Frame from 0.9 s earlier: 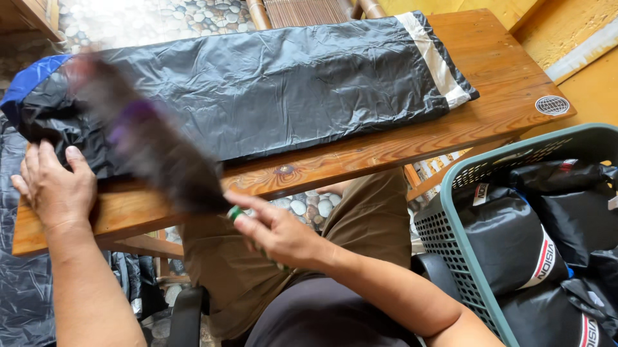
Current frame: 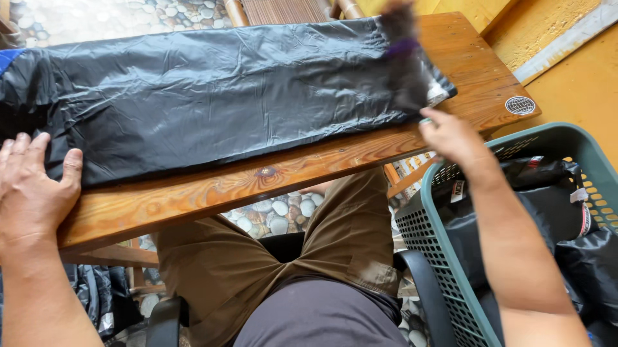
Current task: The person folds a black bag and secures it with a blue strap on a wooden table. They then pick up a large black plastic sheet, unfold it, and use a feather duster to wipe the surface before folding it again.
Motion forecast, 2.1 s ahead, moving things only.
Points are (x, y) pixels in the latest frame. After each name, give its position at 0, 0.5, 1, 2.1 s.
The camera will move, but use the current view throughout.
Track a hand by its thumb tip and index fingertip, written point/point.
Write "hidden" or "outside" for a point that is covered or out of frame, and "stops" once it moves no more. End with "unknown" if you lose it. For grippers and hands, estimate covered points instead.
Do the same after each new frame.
feather duster with green handle: (406, 69) (264, 94) (138, 112) (462, 65)
left hand: (76, 158)/(44, 140) (70, 157)/(35, 143) (11, 146)/outside (82, 159)/(36, 146)
right hand: (425, 128)/(422, 115) (288, 178)/(288, 152) (168, 205)/(156, 174) (441, 132)/(460, 115)

